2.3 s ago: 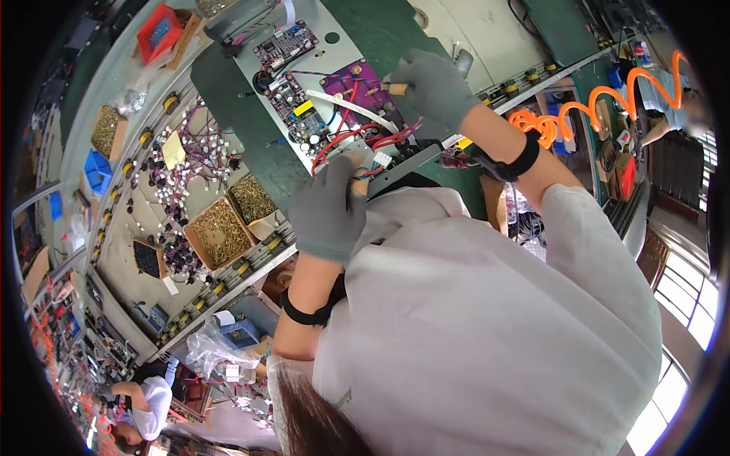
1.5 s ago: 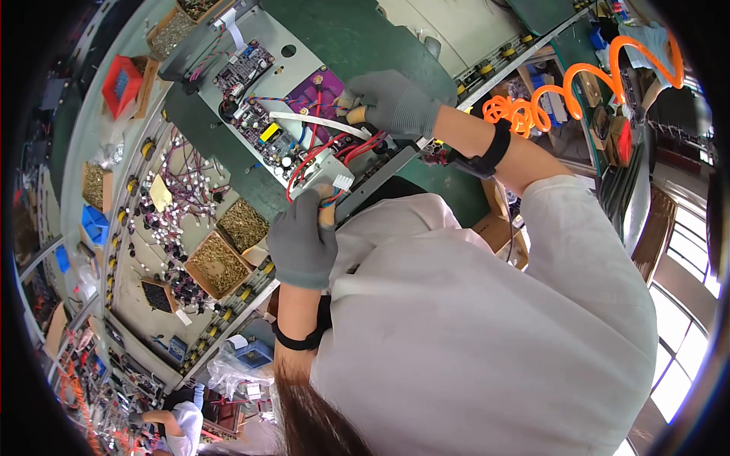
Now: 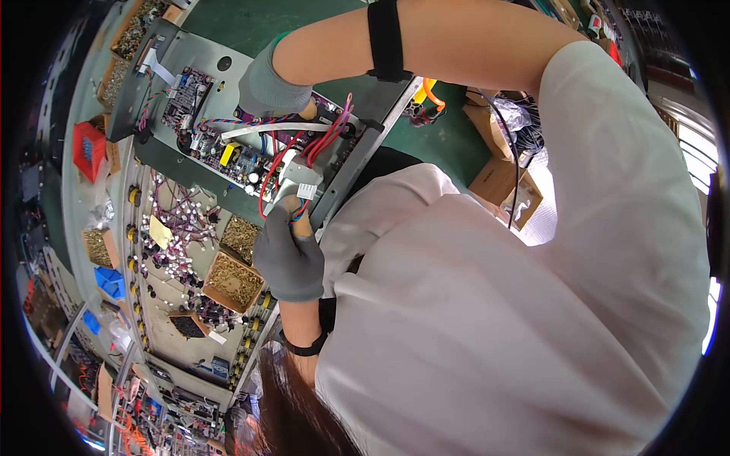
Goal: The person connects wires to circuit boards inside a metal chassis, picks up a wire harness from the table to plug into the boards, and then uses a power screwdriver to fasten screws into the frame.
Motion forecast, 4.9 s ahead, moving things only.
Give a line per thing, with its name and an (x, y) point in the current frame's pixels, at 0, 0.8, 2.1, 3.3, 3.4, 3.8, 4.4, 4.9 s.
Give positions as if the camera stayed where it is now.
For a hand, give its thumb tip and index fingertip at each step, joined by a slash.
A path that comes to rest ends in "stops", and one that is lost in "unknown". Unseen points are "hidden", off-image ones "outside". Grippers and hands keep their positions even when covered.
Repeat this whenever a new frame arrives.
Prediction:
short multicolored wire harness with white plugs: (300, 212) (350, 181) (334, 67) (313, 79) (318, 72) (321, 94) (330, 81) (373, 73)
twisted red, blue and black wire: (234, 120) (242, 118) (210, 117) (232, 137) (233, 137) (225, 136) (222, 131) (288, 110)
left hand: (302, 212)/(290, 201) (348, 182)/(337, 162) (279, 127)/(279, 106) (278, 142)/(281, 118) (278, 142)/(280, 119) (278, 133)/(275, 121) (276, 132)/(277, 115) (294, 112)/(286, 104)
right hand: (299, 97)/(284, 92) (316, 95)/(300, 102) (321, 79)/(327, 71) (306, 105)/(321, 83) (308, 99)/(322, 89) (329, 92)/(304, 92) (326, 100)/(315, 88) (358, 94)/(354, 79)

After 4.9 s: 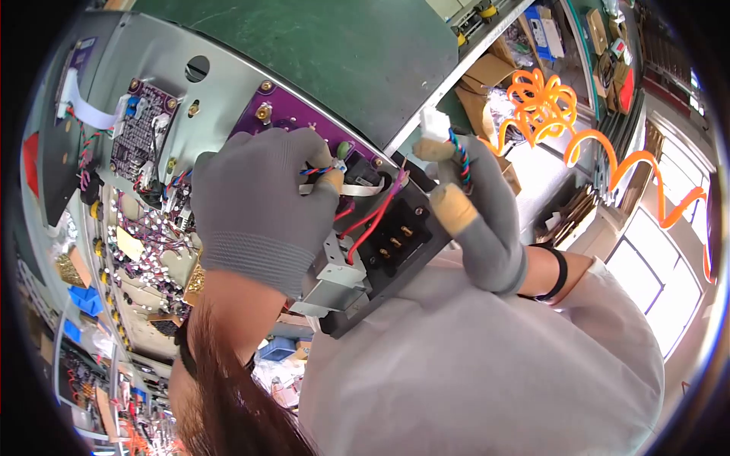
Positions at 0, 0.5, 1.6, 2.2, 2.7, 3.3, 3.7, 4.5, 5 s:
short multicolored wire harness with white plugs: (462, 160) (441, 196) (440, 182) (446, 165) (441, 119) (365, 104) (353, 117) (356, 110) (357, 107)
twisted red, blue and black wire: (314, 171) (309, 176) (314, 170) (182, 179) (202, 195) (224, 202) stops
left hand: (323, 174)/(310, 158) (334, 175)/(324, 170) (313, 171)/(316, 154) (303, 168)/(310, 146) (293, 230)/(289, 189) (297, 239)/(288, 211) (298, 234)/(293, 215) (303, 238)/(295, 217) (301, 241)/(295, 222)
right hand: (440, 193)/(426, 152) (420, 215)/(421, 171) (430, 201)/(429, 176) (434, 191)/(415, 176) (424, 148)/(405, 125) (363, 132)/(355, 124) (328, 147)/(348, 128) (351, 125)/(350, 120) (344, 151)/(350, 118)

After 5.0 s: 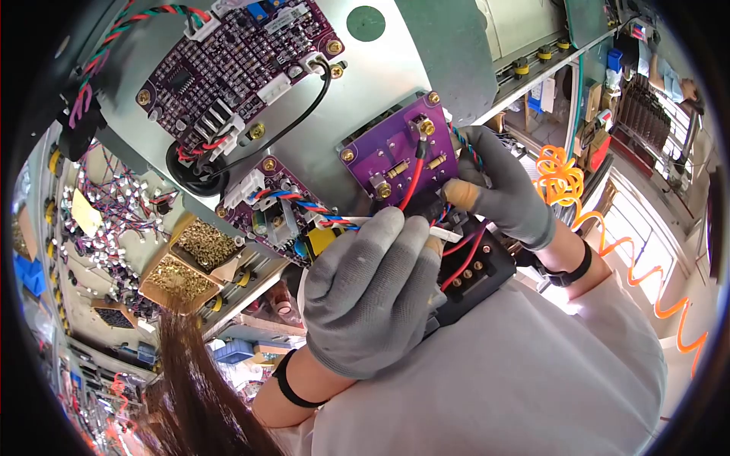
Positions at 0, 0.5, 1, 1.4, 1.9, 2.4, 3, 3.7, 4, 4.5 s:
short multicolored wire harness with white plugs: (468, 148) (486, 322) (443, 371) (450, 372) hidden hidden hidden hidden (441, 368) (385, 390)
twisted red, blue and black wire: (325, 214) (386, 194) stops
left hand: (418, 271)/(419, 252) (457, 364)/(447, 354) (420, 381)/(401, 375) (428, 374)/(406, 363) (458, 327)/(430, 323) (433, 282)/(409, 277) (423, 272)/(401, 261) (426, 321)/(400, 314) (415, 378)/(400, 376) (353, 391)/(325, 372)
right hand: (450, 186)/(445, 151) (512, 323)/(501, 299) (473, 368)/(474, 361) (483, 377)/(484, 370) (478, 337)/(486, 338) (474, 311)/(485, 325) (492, 306)/(496, 314) (467, 323)/(480, 326) (464, 362)/(478, 356) (429, 409)/(400, 398)

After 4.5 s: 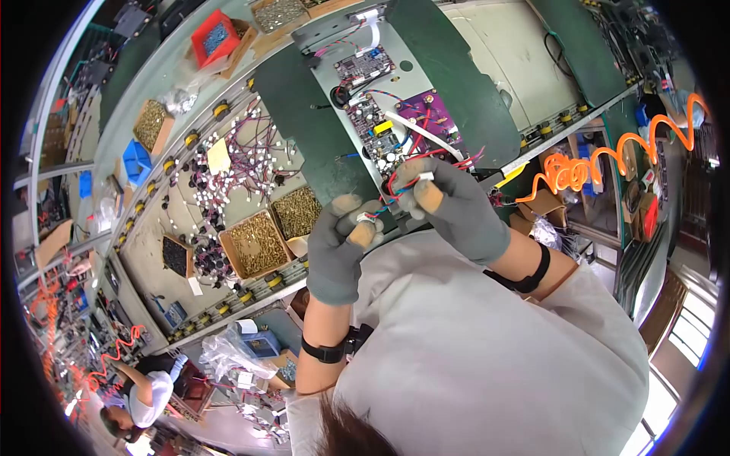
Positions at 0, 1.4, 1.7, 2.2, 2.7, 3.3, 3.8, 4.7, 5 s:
short multicolored wire harness with white plugs: (390, 203) (342, 94) (341, 99) (341, 99) (347, 94) (356, 93) (359, 89) (357, 95) (363, 88)
left hand: (366, 224)/(353, 201) (406, 234)/(391, 207) (412, 237)/(394, 213) (411, 234)/(396, 209) (413, 236)/(395, 214) (415, 238)/(396, 215) (411, 236)/(394, 213) (403, 233)/(394, 214) (403, 234)/(393, 215)
right hand: (417, 194)/(397, 185) (359, 90)/(359, 85) (359, 93)/(357, 87) (354, 86)/(353, 81) (377, 62)/(374, 60) (373, 66)/(368, 64) (376, 65)/(372, 57) (376, 71)/(379, 61) (382, 67)/(383, 59)

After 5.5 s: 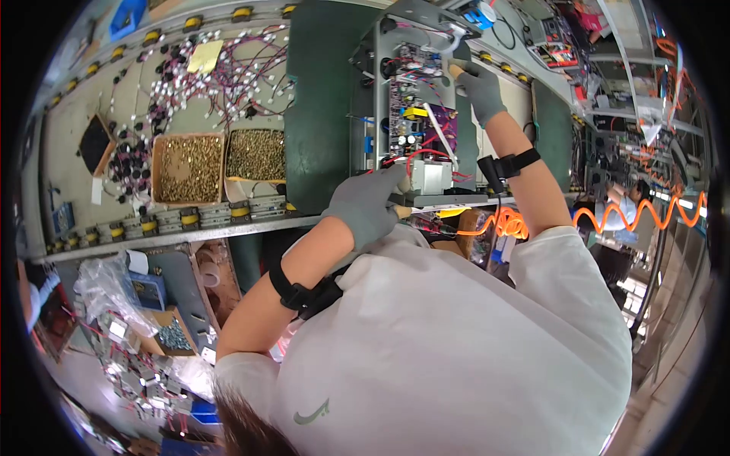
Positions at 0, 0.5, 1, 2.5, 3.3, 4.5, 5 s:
left hand: (399, 209)/(399, 188) (416, 210)/(401, 197) (417, 186)/(406, 192) (409, 213)/(398, 199) (410, 183)/(398, 189) (377, 115)/(378, 120) (391, 125)/(396, 132)
right hand: (451, 73)/(449, 66) (473, 162)/(465, 154) (467, 176)/(457, 173) (454, 190)/(451, 186) (464, 175)/(454, 171) (441, 202)/(449, 186) (453, 198)/(460, 207)

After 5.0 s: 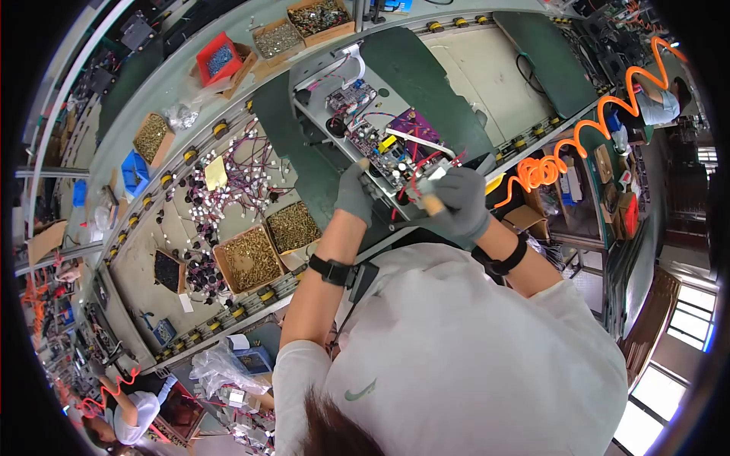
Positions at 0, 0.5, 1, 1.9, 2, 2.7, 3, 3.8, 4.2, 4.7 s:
metal chassis with circuit boards: (382, 131) (363, 140) (329, 163) (329, 153) (328, 151) (318, 175) (316, 175) (327, 197) (322, 177) (322, 181)
left hand: (365, 158)/(372, 161) (346, 163)/(362, 164) (348, 212)/(347, 198) (324, 253)/(319, 245) (325, 251)/(320, 243) (316, 241)/(321, 239) (266, 220)/(268, 217) (266, 209)/(274, 204) (259, 177)/(269, 174) (312, 209)/(293, 193)
right hand: (426, 199)/(441, 202) (437, 183)/(454, 186) (413, 214)/(418, 201) (401, 135)/(402, 120) (400, 136)/(401, 121) (404, 144)/(413, 115) (405, 184)/(422, 138) (403, 111)/(390, 107) (370, 95)/(372, 97) (372, 125)/(370, 98)

